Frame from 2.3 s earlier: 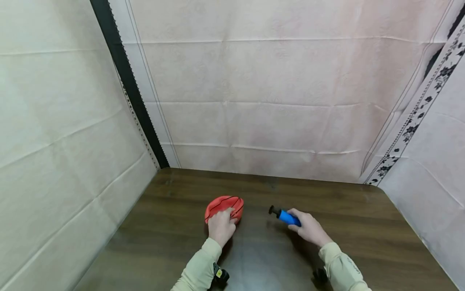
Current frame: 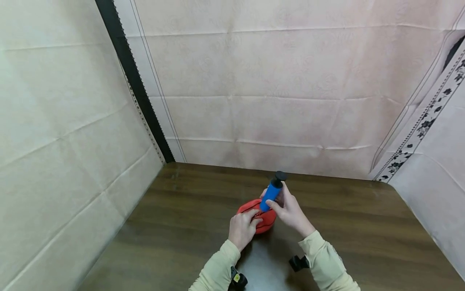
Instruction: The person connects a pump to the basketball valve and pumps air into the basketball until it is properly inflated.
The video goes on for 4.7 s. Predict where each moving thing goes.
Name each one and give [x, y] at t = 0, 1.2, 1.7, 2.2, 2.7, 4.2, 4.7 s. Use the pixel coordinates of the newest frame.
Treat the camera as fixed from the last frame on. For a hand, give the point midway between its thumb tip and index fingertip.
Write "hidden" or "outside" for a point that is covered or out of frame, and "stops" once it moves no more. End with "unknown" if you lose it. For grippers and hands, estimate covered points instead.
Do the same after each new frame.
red mini basketball: [256, 216] [259, 219] [258, 220] [257, 219] [233, 197] [226, 209] [225, 209]
blue hand pump with black plunger: [270, 196] [270, 201] [267, 206] [266, 207] [257, 214] [255, 225] [255, 223]
left hand: [260, 216] [263, 221] [262, 221] [260, 220] [237, 205] [256, 219] [265, 223]
right hand: [265, 192] [264, 198] [262, 204] [261, 203] [259, 215] [272, 224] [282, 220]

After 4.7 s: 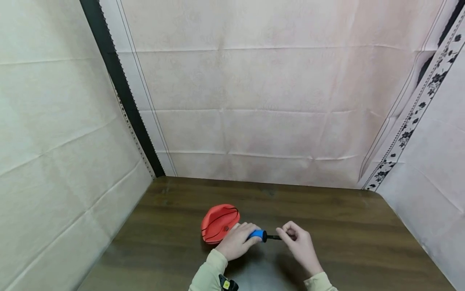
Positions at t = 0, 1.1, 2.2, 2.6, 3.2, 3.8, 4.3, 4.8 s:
right hand: [279, 231] [273, 238] [270, 232] [292, 230] [267, 239] [282, 240] [263, 241] [292, 240]

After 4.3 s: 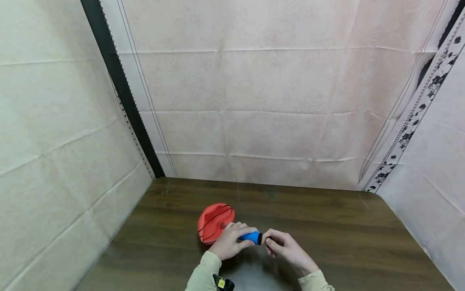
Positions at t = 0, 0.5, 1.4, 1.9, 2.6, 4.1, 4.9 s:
right hand: [263, 242] [292, 241] [271, 245] [268, 241] [280, 239] [276, 242] [258, 249]

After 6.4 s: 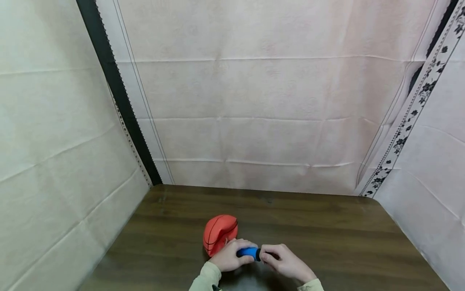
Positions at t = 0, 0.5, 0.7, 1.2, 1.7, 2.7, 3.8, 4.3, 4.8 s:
red mini basketball: [220, 234] [219, 233] [219, 233] [216, 231] [211, 230] [211, 229] [204, 226] [209, 228] [207, 225]
blue hand pump with black plunger: [247, 253] [248, 254] [248, 255] [247, 251] [243, 241] [244, 242] [237, 233] [243, 239] [241, 240]
left hand: [255, 253] [257, 255] [257, 256] [255, 253] [252, 241] [252, 245] [245, 234] [252, 241] [247, 242]
right hand: [260, 259] [263, 263] [263, 264] [267, 264] [274, 249] [258, 250] [277, 245] [256, 244] [255, 251]

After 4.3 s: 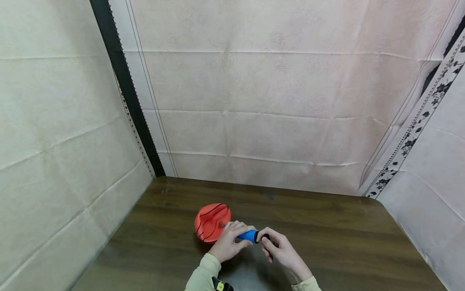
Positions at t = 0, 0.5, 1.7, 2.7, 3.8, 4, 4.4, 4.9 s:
left hand: [254, 237] [249, 237] [252, 241] [247, 236] [245, 236] [245, 234] [252, 239] [246, 238]
right hand: [258, 240] [257, 246] [257, 248] [268, 242] [270, 248] [275, 243] [258, 242] [266, 247]

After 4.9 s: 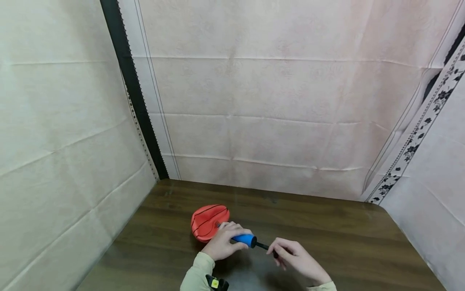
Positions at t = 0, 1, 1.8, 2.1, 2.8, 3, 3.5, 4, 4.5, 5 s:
right hand: [270, 249] [261, 250] [283, 248] [265, 246] [281, 249] [279, 248] [259, 248] [282, 241] [284, 248] [263, 245]

